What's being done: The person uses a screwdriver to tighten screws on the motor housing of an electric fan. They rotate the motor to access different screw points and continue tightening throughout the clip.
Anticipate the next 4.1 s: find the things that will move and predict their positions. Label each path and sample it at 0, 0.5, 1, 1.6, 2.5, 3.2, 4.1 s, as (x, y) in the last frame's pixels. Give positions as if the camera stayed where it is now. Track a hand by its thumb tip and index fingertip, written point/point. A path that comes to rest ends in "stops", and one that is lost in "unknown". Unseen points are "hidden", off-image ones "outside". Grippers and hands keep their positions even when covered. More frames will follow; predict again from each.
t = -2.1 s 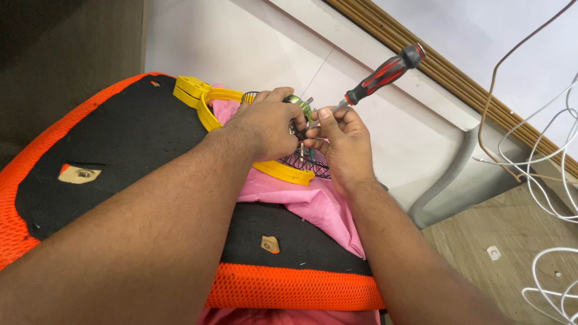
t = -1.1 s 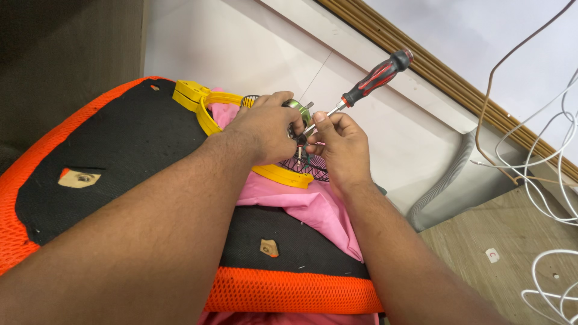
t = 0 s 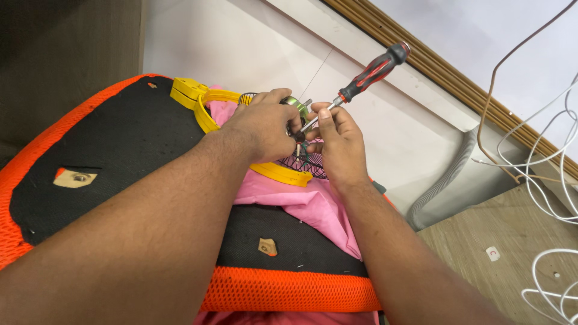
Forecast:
red and black screwdriver: (356, 86) (356, 86) (359, 88) (379, 118) (360, 102) (320, 102) (324, 103)
left hand: (289, 148)/(292, 134) (290, 148)/(294, 134) (292, 147)/(294, 133) (289, 144)/(291, 135) (294, 89)/(282, 90) (273, 89)/(264, 92) (287, 105)/(271, 101)
right hand: (324, 112)/(312, 112) (321, 110)/(315, 116) (321, 111)/(312, 115) (344, 112)/(337, 119) (344, 117)/(326, 109) (313, 119)/(308, 109) (316, 122)/(309, 109)

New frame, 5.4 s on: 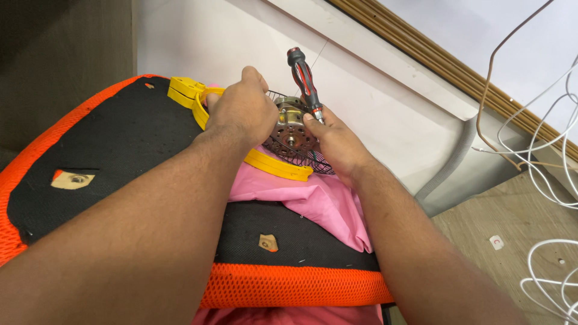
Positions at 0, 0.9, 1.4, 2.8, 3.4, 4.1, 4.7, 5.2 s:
red and black screwdriver: (312, 98) (311, 97) (321, 75) (320, 91) (320, 95) (327, 90) (327, 82) (325, 80)
metal fan motor with wire guard: (293, 127) (292, 124) (303, 117) (292, 110) (294, 112) (306, 122) stops
left hand: (260, 104)/(257, 88) (282, 136)/(265, 130) (308, 107)/(272, 111) (288, 128)/(279, 92) (287, 121)/(280, 93) (301, 116)/(303, 100) (299, 85)/(310, 68) (304, 84)/(299, 77)
right hand: (305, 115)/(296, 116) (308, 113)/(296, 110) (316, 88)/(297, 98) (315, 103)/(300, 113) (316, 108)/(302, 118) (321, 106)/(308, 108) (322, 99)/(303, 101) (321, 97)/(304, 101)

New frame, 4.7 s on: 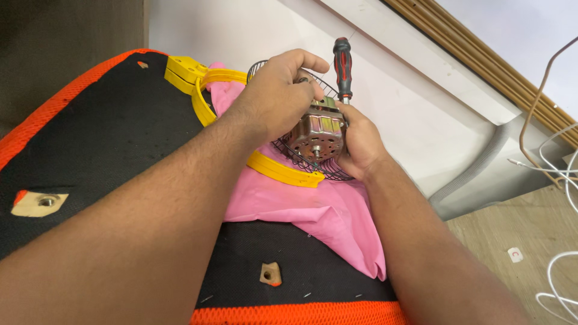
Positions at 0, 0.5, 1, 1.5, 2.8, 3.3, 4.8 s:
red and black screwdriver: (344, 83) (341, 80) (340, 80) (340, 80) (394, 77) (421, 45) (374, 19)
left hand: (311, 88)/(326, 68) (316, 86)/(312, 76) (319, 89)/(316, 77) (323, 98)/(321, 86) (310, 98)/(307, 95) (312, 96)/(309, 96) (313, 106)/(306, 100)
right hand: (336, 102)/(314, 103) (335, 100)/(316, 102) (335, 101)/(317, 103) (335, 100)/(317, 98) (374, 69)/(354, 79) (385, 43)/(362, 45) (333, 45)/(334, 47)

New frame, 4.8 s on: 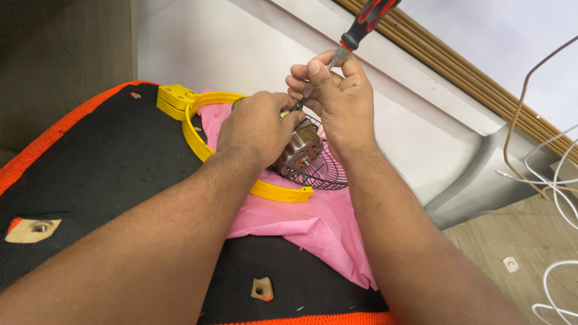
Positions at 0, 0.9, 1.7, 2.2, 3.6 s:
red and black screwdriver: (352, 38) (358, 80) (354, 84) (322, 85) (322, 90)
left hand: (301, 119)/(294, 113) (295, 108)/(292, 108) (293, 113)/(291, 110) (293, 113)/(289, 111) (286, 122)/(293, 106)
right hand: (315, 63)/(317, 63) (330, 97)/(321, 101) (335, 99)/(326, 100) (310, 107)/(303, 97) (309, 110)/(304, 108)

